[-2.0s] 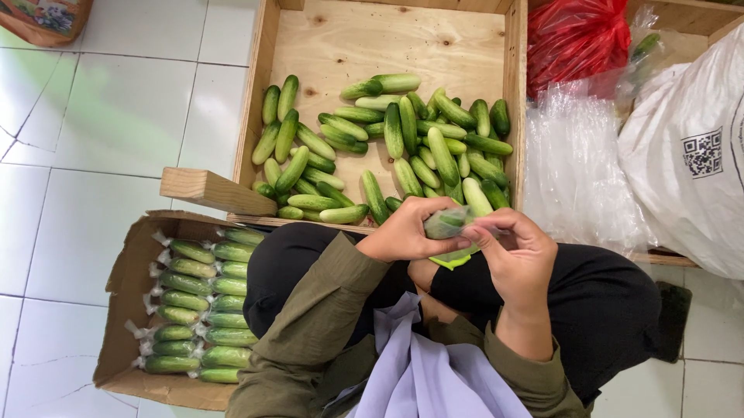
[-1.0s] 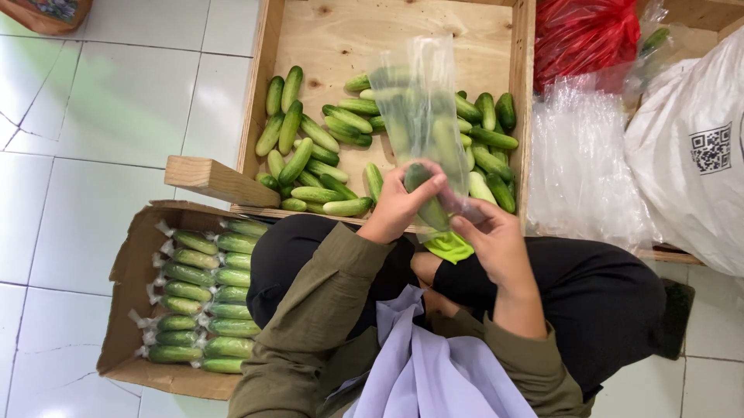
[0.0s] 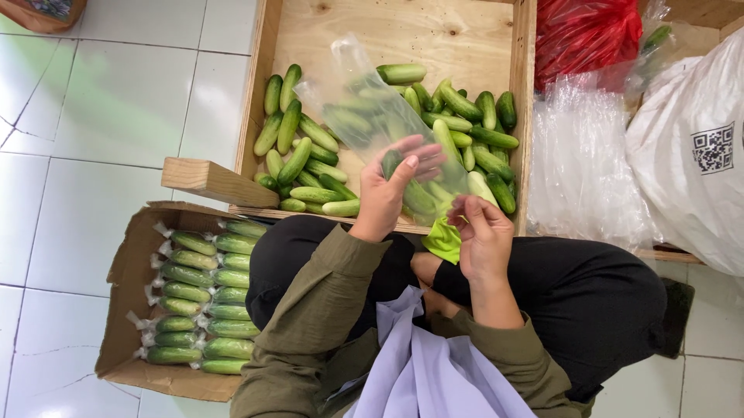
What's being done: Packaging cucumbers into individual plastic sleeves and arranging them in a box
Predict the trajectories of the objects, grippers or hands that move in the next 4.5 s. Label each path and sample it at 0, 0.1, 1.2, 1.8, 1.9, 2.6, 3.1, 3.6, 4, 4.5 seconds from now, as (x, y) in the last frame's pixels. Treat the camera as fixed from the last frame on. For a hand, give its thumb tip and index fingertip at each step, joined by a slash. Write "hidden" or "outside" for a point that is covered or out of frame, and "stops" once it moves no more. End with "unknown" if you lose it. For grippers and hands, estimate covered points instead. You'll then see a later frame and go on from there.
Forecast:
dark green cucumber: (406, 183) (410, 185) (434, 220) (433, 234) (433, 226) (430, 202) (422, 203) stops
clear plastic sleeve: (381, 130) (394, 127) (463, 165) (481, 199) (475, 184) (423, 138) (405, 138) (394, 137) (399, 136) (385, 143)
left hand: (418, 158)/(422, 137) (430, 166)/(430, 135) (463, 218)/(479, 187) (458, 244)/(474, 231) (463, 235)/(477, 220) (460, 182)/(464, 165) (436, 170)/(442, 159) (414, 154)/(424, 168) (418, 153)/(431, 163) (413, 150)/(417, 164)
right hand: (472, 200)/(465, 198) (481, 201)/(475, 189) (558, 178)/(539, 157) (561, 160)/(550, 156) (591, 161)/(572, 145) (449, 209)/(445, 202) (440, 218)/(441, 201) (403, 234)/(422, 208) (435, 219)/(439, 206) (425, 221)/(436, 197)

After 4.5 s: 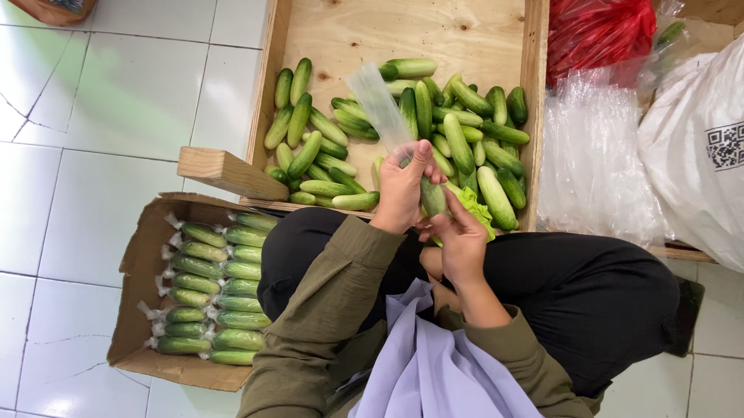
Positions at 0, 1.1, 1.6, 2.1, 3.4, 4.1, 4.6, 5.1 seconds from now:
dark green cucumber: (429, 192) (445, 226) hidden hidden (469, 194) (470, 188) (491, 236) (469, 195)
clear plastic sleeve: (398, 134) (504, 221) (500, 210) (476, 216) (467, 186) (466, 169) (488, 231) (466, 192)
left hand: (426, 141)/(429, 155) (482, 233)/(492, 226) (482, 211)/(457, 223) (470, 211)/(445, 210) (472, 175)/(460, 175) (460, 170)/(454, 172) (469, 203)/(464, 204) (454, 171)/(439, 179)
right hand: (436, 212)/(447, 189) (477, 222)/(478, 204) (547, 195)/(554, 177) (495, 229)/(482, 231) (451, 199)/(454, 208) (431, 203)/(450, 186) (466, 194)/(478, 186) (443, 204)/(443, 211)

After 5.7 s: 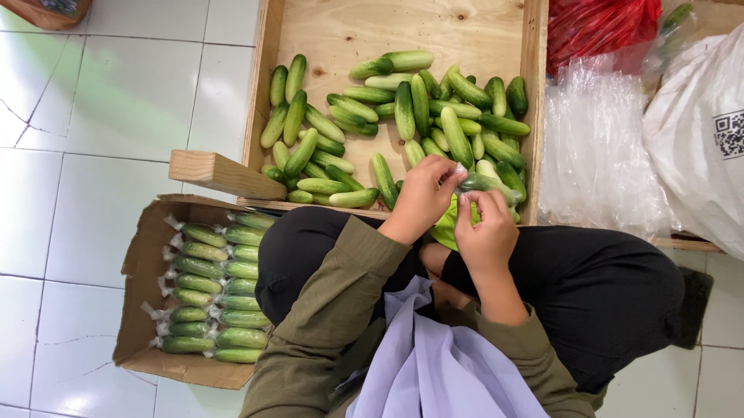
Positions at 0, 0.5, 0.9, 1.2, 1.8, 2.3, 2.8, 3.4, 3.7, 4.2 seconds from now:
dark green cucumber: (488, 188) (473, 202) (471, 213) (469, 210) (469, 217) (454, 225) (465, 223) (453, 198) (455, 230) (462, 220)
clear plastic sleeve: (481, 186) (473, 192) (476, 201) (475, 200) (475, 209) (459, 217) (469, 215) (466, 191) (464, 220) (476, 210)
left hand: (464, 176)/(459, 175) (475, 182)/(471, 180) (485, 202)/(482, 190) (480, 198)/(476, 190) (478, 206)/(481, 200) (472, 186)/(479, 177) (476, 195)/(483, 186) (473, 189)/(478, 180) (480, 198)/(487, 191) (481, 209)/(486, 198)
right hand: (465, 196)/(467, 200) (476, 194)/(475, 197) (492, 191)/(494, 191) (498, 191)/(495, 190) (479, 198)/(482, 189) (476, 192)/(483, 190) (475, 198)/(485, 196) (479, 193)/(480, 191) (491, 195)/(491, 178) (488, 195)/(492, 195)

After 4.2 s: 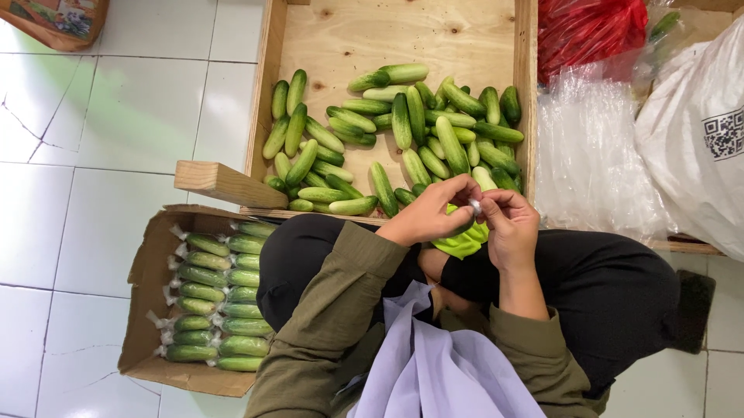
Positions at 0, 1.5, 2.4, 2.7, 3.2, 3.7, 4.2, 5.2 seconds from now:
dark green cucumber: (457, 223) (451, 203) (198, 242) (223, 230) (218, 239) (207, 243) (215, 240) (217, 243)
clear plastic sleeve: (471, 212) (448, 193) (194, 241) (219, 230) (214, 239) (203, 243) (212, 240) (212, 244)
left hand: (474, 211)/(480, 200) (430, 161)/(425, 151) (232, 256)/(217, 248) (223, 262)/(211, 258) (219, 265)/(211, 259) (218, 266)/(208, 259) (220, 267)/(208, 260) (210, 267)/(206, 259)
right hand: (482, 198)/(486, 198) (468, 202)/(427, 206) (198, 263)/(206, 245) (219, 244)/(224, 228) (221, 242)/(225, 231) (223, 259)/(214, 231) (237, 258)/(231, 239) (281, 270)/(268, 242)

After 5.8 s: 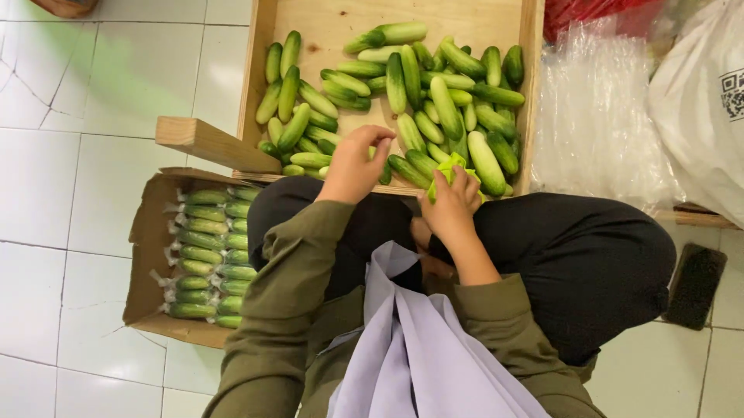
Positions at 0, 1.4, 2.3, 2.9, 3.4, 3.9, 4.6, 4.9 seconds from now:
lime green cloth: (453, 176) (463, 180) (436, 182) (436, 163) (470, 168) (442, 173) (440, 190) (459, 186)
light green cucumber: (445, 107) (446, 110) (406, 153) (429, 167) (448, 180) (436, 173) (434, 161) (450, 170)
left hand: (387, 143)/(392, 140) (436, 121)/(427, 113) (393, 124)/(399, 132) (432, 155)/(446, 144) (464, 179)/(460, 171) (436, 157)/(445, 159) (432, 146)/(435, 140) (436, 153)/(455, 147)
right hand: (421, 199)/(436, 175) (427, 208)/(432, 184) (459, 171)/(455, 160) (439, 182)/(449, 144) (480, 165)/(469, 161) (439, 184)/(447, 155) (441, 189)/(434, 172) (463, 182)/(450, 171)

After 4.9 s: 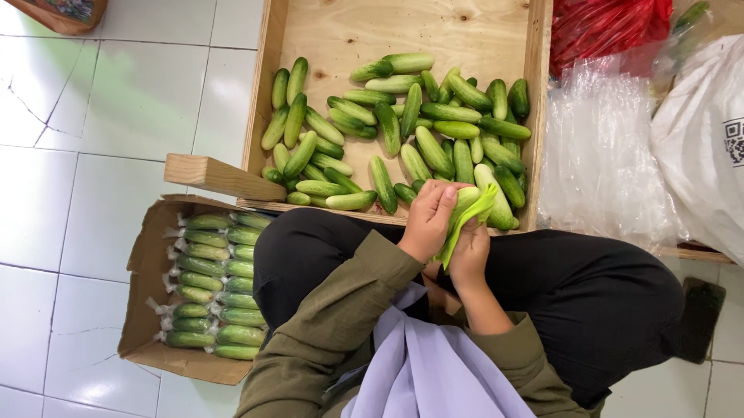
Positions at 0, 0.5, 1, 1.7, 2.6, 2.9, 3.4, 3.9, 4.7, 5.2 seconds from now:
lime green cloth: (468, 217) (489, 216) (460, 212) (461, 215) (483, 207) (489, 207) (475, 205) (476, 228) (469, 209) (494, 202)
light green cucumber: (463, 204) (472, 212) (448, 209) (443, 205) (472, 205) (477, 208) (461, 199) (461, 210) (457, 202) (478, 215)
left hand: (452, 189)/(470, 184) (487, 213)/(487, 197) (450, 182)/(464, 184) (441, 173)/(466, 180) (476, 206)/(482, 197) (478, 213)/(489, 198) (475, 200)/(460, 184) (459, 187)/(465, 173) (467, 195)/(458, 179) (485, 213)/(495, 196)
right hand: (475, 215)/(460, 202) (496, 222)/(495, 203) (464, 196)/(443, 209) (462, 206)/(442, 218) (482, 203)/(465, 202) (502, 196)/(480, 200) (479, 200)/(455, 206) (488, 202)/(453, 222) (471, 204)/(449, 214) (496, 201)/(480, 193)

